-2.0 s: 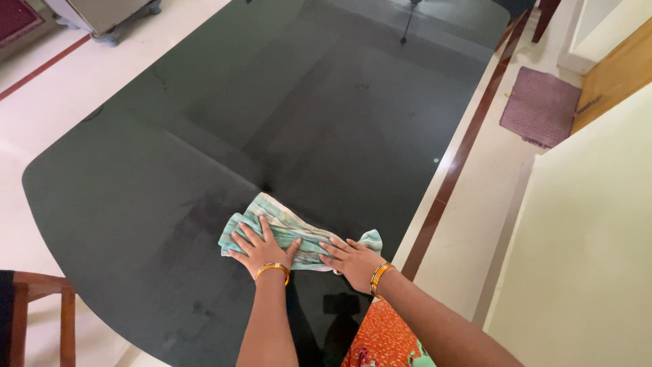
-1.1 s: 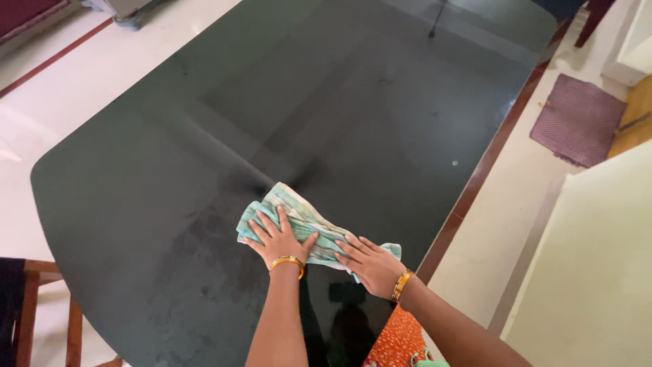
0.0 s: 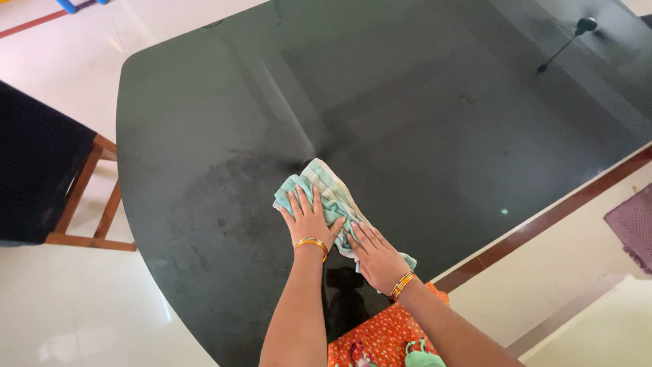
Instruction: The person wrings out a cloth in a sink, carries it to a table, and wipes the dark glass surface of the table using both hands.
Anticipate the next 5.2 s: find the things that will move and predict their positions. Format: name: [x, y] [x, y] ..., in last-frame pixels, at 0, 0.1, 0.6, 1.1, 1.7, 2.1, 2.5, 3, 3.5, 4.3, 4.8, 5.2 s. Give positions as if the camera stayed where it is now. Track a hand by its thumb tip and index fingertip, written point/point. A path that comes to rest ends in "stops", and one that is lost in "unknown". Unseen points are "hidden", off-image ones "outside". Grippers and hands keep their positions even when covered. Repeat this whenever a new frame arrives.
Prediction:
teal and cream striped cloth: [332, 208] [337, 209] [359, 210] [385, 201] [408, 199] [407, 196] [363, 187] [304, 189] [294, 179] [295, 155] [305, 138] [325, 121]
left hand: [344, 217]/[313, 187] [350, 218]/[316, 188] [372, 219]/[335, 189] unknown
right hand: [360, 261]/[350, 235] [367, 261]/[356, 235] [395, 257]/[383, 231] [422, 250]/[412, 224] [443, 245]/[433, 219] [435, 231]/[426, 208] [395, 221]/[383, 201] [337, 229]/[316, 212] [322, 219]/[307, 193] [319, 188]/[306, 164] [322, 174]/[315, 151] [336, 165]/[332, 140]

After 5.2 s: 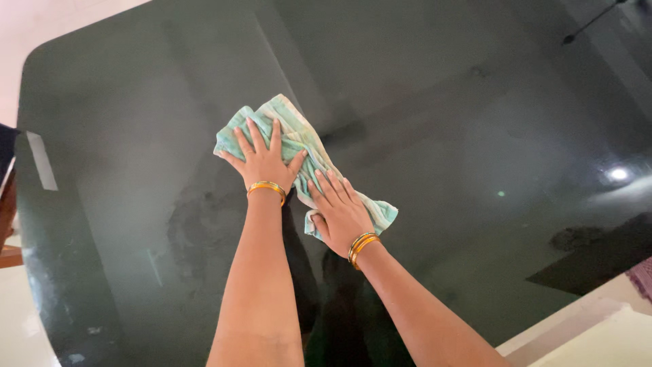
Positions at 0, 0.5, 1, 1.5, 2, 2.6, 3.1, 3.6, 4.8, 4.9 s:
teal and cream striped cloth: [303, 156] [343, 141] [382, 128] [454, 119] [521, 130] [535, 149] [518, 185] [486, 216] [412, 273] [409, 276]
left hand: [307, 149]/[275, 115] [360, 132]/[330, 90] [389, 127]/[367, 87] [468, 118]/[452, 73] [540, 131]/[535, 81] [550, 151]/[550, 108] [524, 181]/[533, 153] [488, 217]/[497, 186] [407, 285]/[410, 253] [403, 289]/[404, 255]
right hand: [314, 215]/[312, 182] [345, 203]/[349, 170] [380, 190]/[387, 157] [440, 179]/[455, 148] [485, 181]/[511, 156] [494, 197]/[519, 173] [481, 222]/[509, 199] [455, 251]/[479, 226] [394, 314]/[411, 281] [391, 320]/[408, 284]

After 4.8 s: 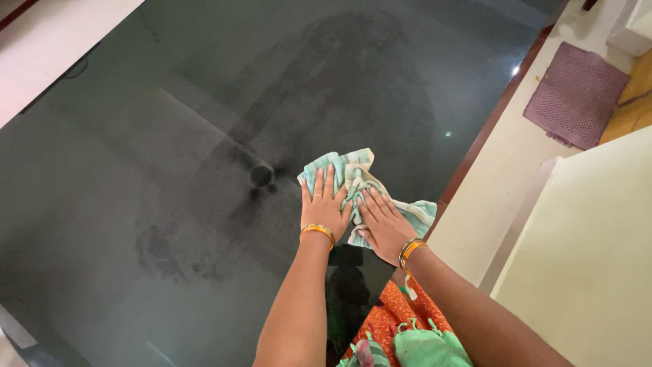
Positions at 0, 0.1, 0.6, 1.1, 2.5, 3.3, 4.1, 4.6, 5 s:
teal and cream striped cloth: [356, 192] [354, 195] [354, 195] [357, 177] [346, 126] [338, 109] [341, 116] [351, 161] [367, 190]
left hand: [354, 200]/[347, 178] [352, 204]/[343, 182] [362, 209]/[340, 188] [366, 187]/[344, 171] [353, 134]/[332, 122] [345, 108]/[325, 96] [350, 123]/[330, 107] [368, 177]/[339, 156] [387, 213]/[354, 189]
right hand: [360, 230]/[360, 200] [360, 236]/[359, 202] [369, 230]/[357, 197] [374, 206]/[361, 176] [360, 150]/[348, 124] [351, 132]/[340, 105] [354, 144]/[343, 116] [370, 192]/[352, 164] [392, 216]/[368, 194]

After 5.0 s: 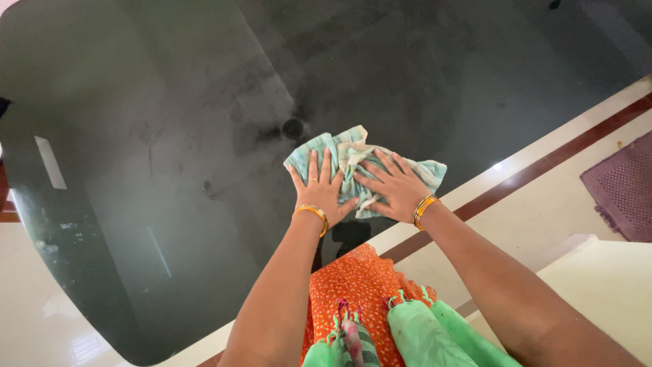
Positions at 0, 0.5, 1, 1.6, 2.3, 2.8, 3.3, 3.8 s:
teal and cream striped cloth: [354, 169] [362, 192] [369, 188] [396, 165] [414, 140] [421, 122] [426, 102] [429, 78]
left hand: [361, 199]/[342, 164] [368, 230]/[348, 191] [383, 225]/[358, 180] [407, 199]/[387, 160] unknown
right hand: [369, 206]/[355, 174] [383, 224]/[360, 202] [395, 218]/[374, 194] [414, 195]/[403, 168] [432, 163]/[422, 138] [439, 146]/[429, 122] [444, 125]/[434, 100] [444, 102]/[433, 77]

